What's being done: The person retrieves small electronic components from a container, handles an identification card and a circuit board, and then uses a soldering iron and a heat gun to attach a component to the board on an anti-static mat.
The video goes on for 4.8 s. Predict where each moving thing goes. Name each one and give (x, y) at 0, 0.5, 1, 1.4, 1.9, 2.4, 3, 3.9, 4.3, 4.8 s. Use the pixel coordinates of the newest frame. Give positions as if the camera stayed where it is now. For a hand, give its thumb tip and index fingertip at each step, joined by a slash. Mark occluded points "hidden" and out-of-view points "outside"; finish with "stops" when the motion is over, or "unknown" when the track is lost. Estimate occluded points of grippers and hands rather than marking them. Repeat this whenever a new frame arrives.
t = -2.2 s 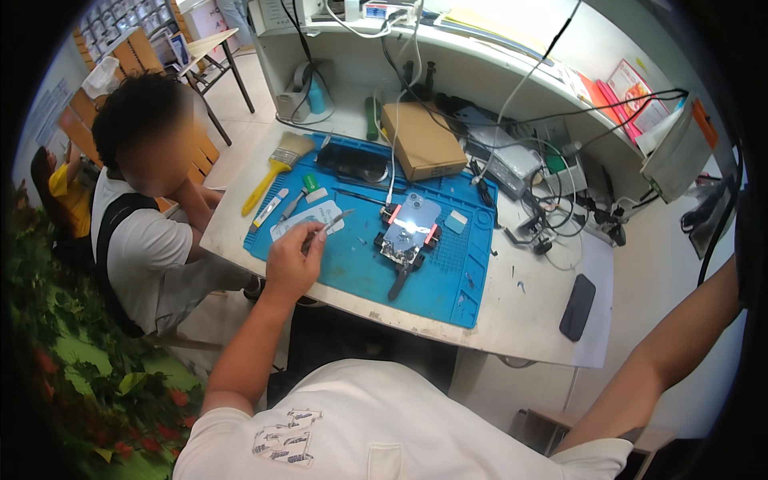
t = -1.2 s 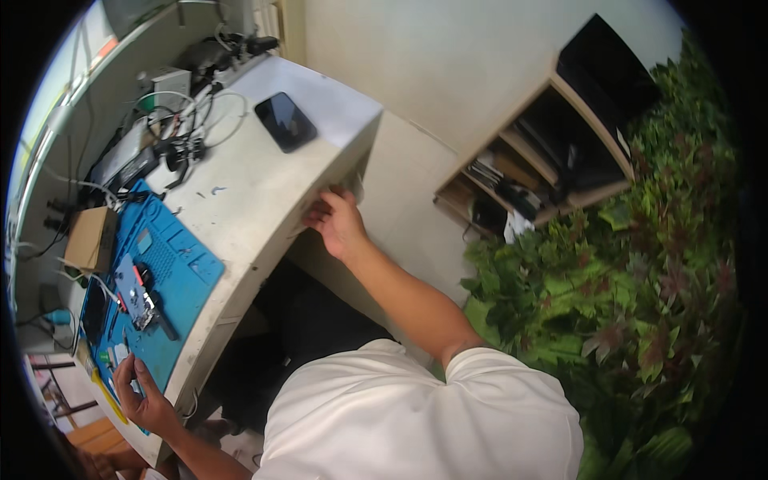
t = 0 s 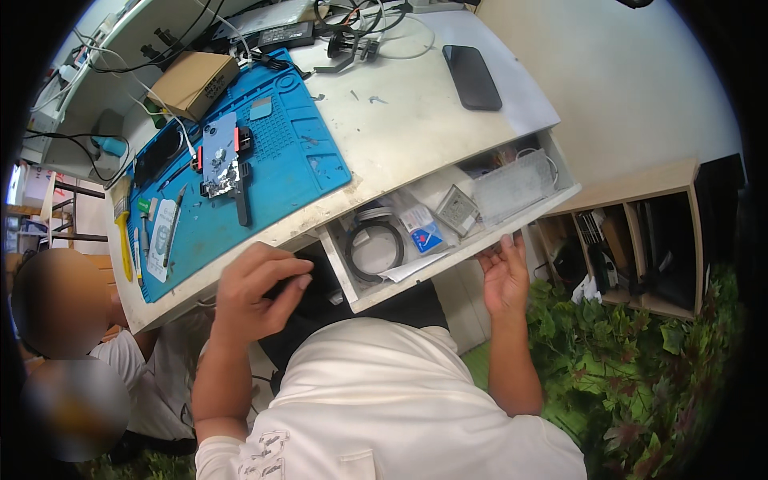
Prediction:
white desk drawer: (466, 246) (462, 246) (448, 182) (499, 146) stops
green plastic lid: hidden hidden hidden hidden (550, 258) (551, 252) (553, 260) (532, 266) (507, 266) (551, 254)
clear plastic container: hidden hidden hidden hidden (545, 273) (540, 264) (544, 268) (517, 270) (493, 274) (541, 260)
left hand: (302, 279)/(306, 267) (317, 293)/(325, 282) (335, 292)/(345, 285) (390, 289)/(404, 286) (384, 264)/(390, 260) (396, 256)/(401, 252) (403, 251)/(408, 247) (405, 252)/(411, 248) (406, 253)/(412, 249) (444, 264)/(456, 256)
right hand: (506, 240)/(510, 222) (483, 252)/(495, 229) (438, 174)/(452, 160) (520, 205)/(514, 202) (537, 272)/(534, 275) (554, 269)/(550, 269) (561, 270)/(557, 275) (529, 274)/(527, 276) (502, 277)/(502, 280) (536, 279)/(538, 279)

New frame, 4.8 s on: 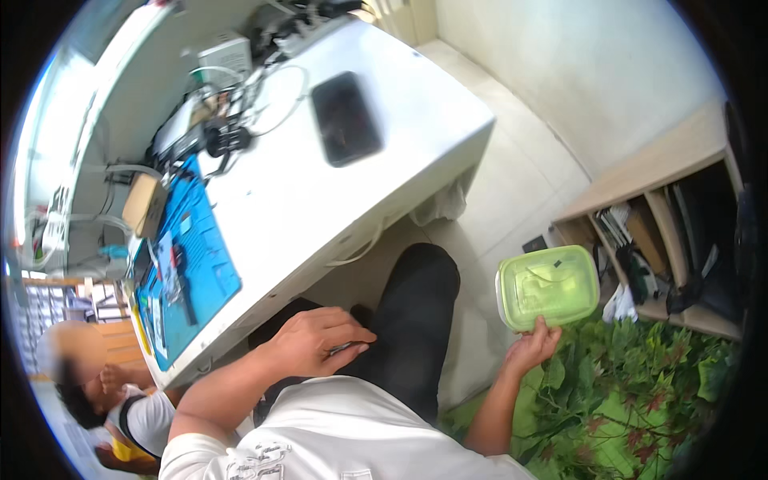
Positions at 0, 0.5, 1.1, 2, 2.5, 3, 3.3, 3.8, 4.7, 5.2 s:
green plastic lid: (548, 287) (260, 224) (267, 172) (212, 149) (210, 124) (214, 113) stops
clear plastic container: (540, 294) (247, 253) (256, 216) (274, 227) (257, 206) (264, 204) (264, 201) (255, 195) (249, 201) (245, 204)
bundle of plastic and bubble-wrap packets: hidden hidden hidden hidden (243, 212) (243, 212) (270, 196) (271, 185) (264, 195) (252, 180)
left hand: (360, 347)/(370, 339) (218, 258)/(225, 230) (278, 267)/(256, 220) (207, 229)/(200, 213) (161, 157)/(176, 153) (198, 175)/(193, 156) (286, 255)/(253, 187) (251, 242)/(264, 158) (235, 243)/(256, 169) (239, 242)/(253, 163)
right hand: (539, 316)/(543, 314) (300, 262)/(307, 232) (324, 239)/(319, 217) (303, 232)/(308, 230) (313, 215)/(323, 192) (304, 202)/(294, 157) (318, 193)/(310, 156) (285, 238)/(289, 225) (257, 266)/(261, 256) (272, 275)/(248, 212)

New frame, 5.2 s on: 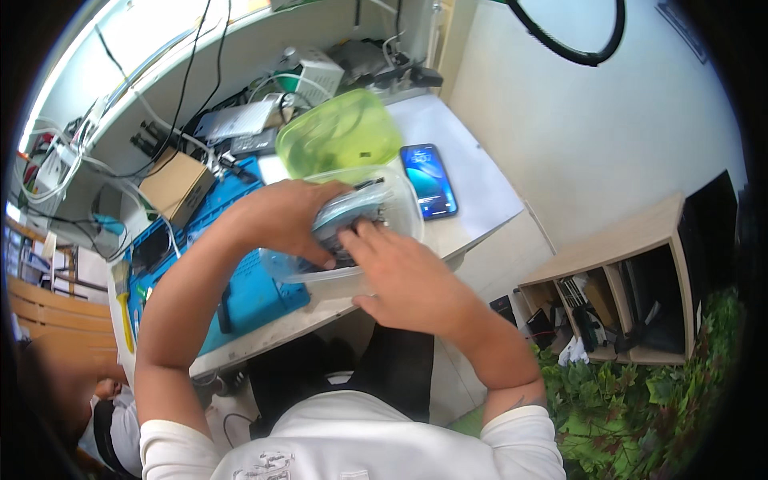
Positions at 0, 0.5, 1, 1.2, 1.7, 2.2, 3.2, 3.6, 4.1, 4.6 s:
clear plastic container: (348, 230) (331, 232) (328, 238) stops
bundle of plastic and bubble-wrap packets: (352, 210) (352, 203) (357, 211) (357, 210) (358, 214) (339, 191) (323, 162) (334, 169) (343, 166) (343, 174)
left hand: (323, 262)/(346, 194) (318, 237)/(342, 189) (317, 252)/(348, 195) (316, 249)/(349, 195) (314, 246)/(349, 195) (302, 236)/(331, 174) (294, 218)/(315, 166) (301, 223)/(323, 165) (306, 217)/(330, 162) (309, 221)/(330, 165)
right hand: (357, 297)/(351, 238) (362, 284)/(373, 257) (361, 316)/(371, 264) (365, 311)/(369, 261) (375, 307)/(384, 269) (380, 297)/(380, 258) (370, 258)/(365, 229) (342, 263)/(329, 255) (330, 251)/(338, 243) (339, 261)/(344, 247)

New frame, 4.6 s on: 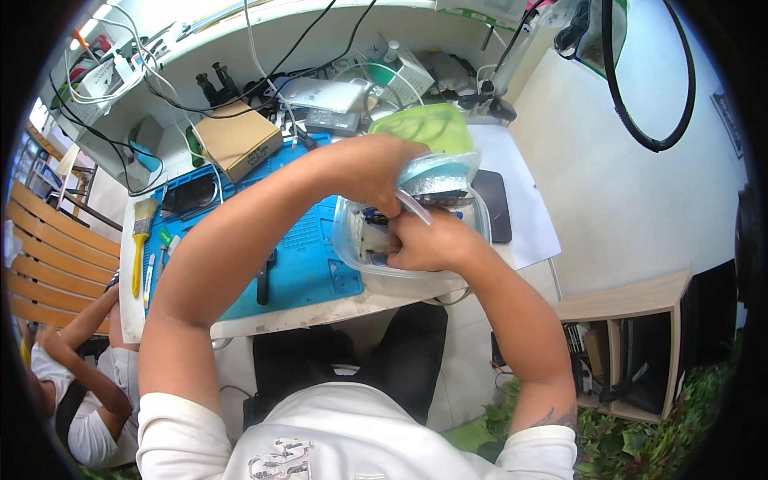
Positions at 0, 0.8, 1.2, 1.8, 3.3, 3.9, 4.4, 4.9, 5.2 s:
bundle of plastic and bubble-wrap packets: (434, 179) (408, 242) stops
small clear packet of blades: hidden (449, 209) (458, 186) (417, 182) (387, 192) (388, 210) (391, 196) (395, 197) (397, 197)
left hand: (390, 213)/(418, 166) (395, 262)/(432, 189) (417, 218)/(417, 183) (411, 199)/(412, 176) (375, 197)/(379, 175) (372, 222)/(386, 200) (375, 235)/(390, 209) (379, 234)/(390, 211) (379, 229)/(388, 207)
right hand: (399, 257)/(404, 246) (451, 231)/(455, 227) (455, 203)/(460, 199) (427, 186)/(431, 168) (395, 177)/(387, 181) (393, 207)/(400, 200) (410, 206)/(414, 204) (412, 203)/(416, 204) (426, 196)/(426, 197)

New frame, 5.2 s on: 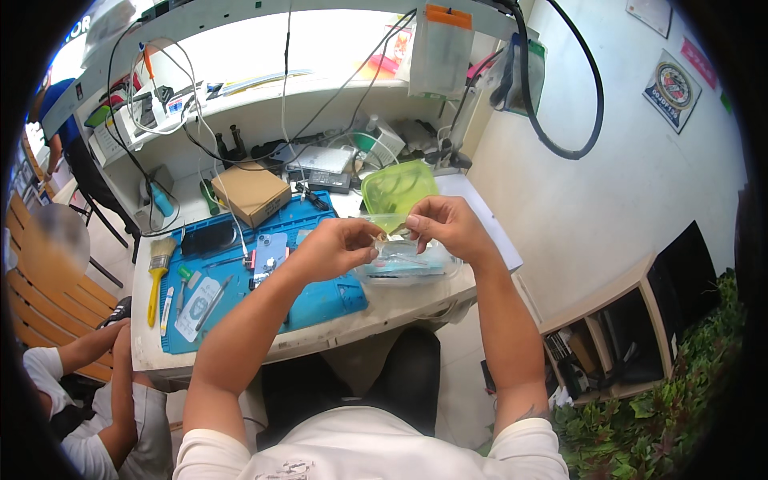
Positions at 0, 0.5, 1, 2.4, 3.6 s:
slim metal precision knife: (212, 304) (212, 304) (212, 304) (198, 289) hidden
small clear packet of blades: (388, 228) (376, 240) (406, 240) hidden hidden
left hand: (376, 254)/(380, 239) (375, 243)/(376, 235) (396, 244)/(398, 232) (187, 321)/(190, 311) (260, 336)/(256, 327)
right hand: (408, 222)/(408, 225) (394, 277)/(397, 273) (422, 262)/(419, 259) (209, 295)/(209, 290) (265, 340)/(257, 339)

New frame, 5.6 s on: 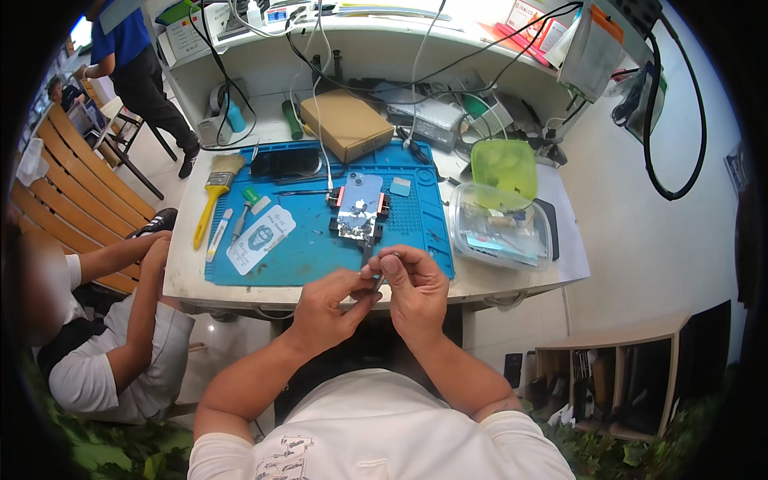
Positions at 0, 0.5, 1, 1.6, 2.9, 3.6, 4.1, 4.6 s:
slim metal precision knife: (377, 286) (376, 282) (373, 287) (375, 285) (386, 271) stops
left hand: (373, 297)/(371, 280) (373, 297)/(374, 283) (370, 287)/(385, 287) (368, 289)/(386, 294) (384, 290)/(386, 279) (384, 285)/(388, 280) (384, 281)/(388, 282) (381, 278)/(393, 280)
right hand: (391, 264)/(383, 247) (387, 268)/(373, 255) (401, 254)/(386, 237) (397, 253)/(378, 242) (395, 251)/(386, 245) (410, 248)/(388, 243) (413, 248)/(390, 243) (409, 250)/(398, 241)

